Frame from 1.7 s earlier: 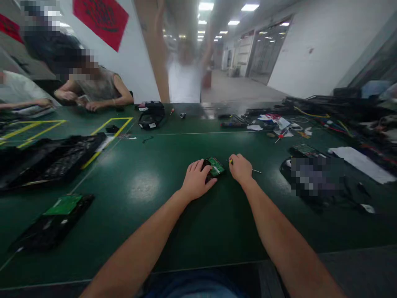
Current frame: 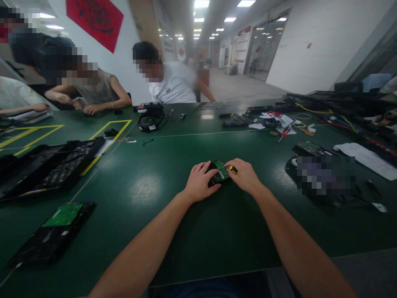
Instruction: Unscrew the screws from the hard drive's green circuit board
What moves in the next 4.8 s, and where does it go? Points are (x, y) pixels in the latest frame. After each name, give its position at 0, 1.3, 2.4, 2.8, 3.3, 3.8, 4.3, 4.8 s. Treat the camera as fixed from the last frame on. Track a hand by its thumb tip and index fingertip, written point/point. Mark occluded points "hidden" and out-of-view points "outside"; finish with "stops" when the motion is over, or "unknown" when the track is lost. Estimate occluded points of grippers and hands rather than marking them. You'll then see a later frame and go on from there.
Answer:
yellow and black screwdriver: (233, 169) (232, 169) (235, 167) (246, 151) (242, 151) (238, 153) stops
right hand: (228, 168)/(224, 167) (228, 169)/(226, 170) (229, 167)/(229, 167) (238, 154)/(241, 141) (236, 156)/(246, 138) (232, 158)/(239, 141) stops

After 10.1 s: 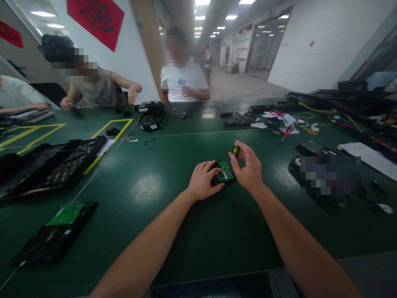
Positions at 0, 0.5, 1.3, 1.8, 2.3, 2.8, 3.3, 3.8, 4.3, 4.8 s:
left hand: (222, 185)/(222, 171) (222, 184)/(222, 170) (222, 185)/(222, 171) (218, 176)/(222, 170) (218, 177)/(222, 171) (218, 177)/(222, 170) (223, 184)/(222, 171) stops

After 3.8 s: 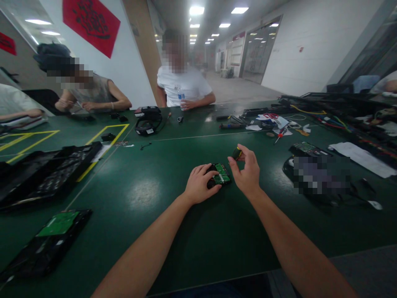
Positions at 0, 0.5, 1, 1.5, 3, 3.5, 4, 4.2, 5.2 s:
left hand: (219, 186)/(218, 174) (219, 186)/(218, 174) (219, 187)/(218, 174) (219, 186)/(218, 174) (219, 187)/(218, 174) (219, 186)/(218, 174) (219, 186)/(218, 174) (220, 186)/(218, 173) (254, 212)/(261, 201)

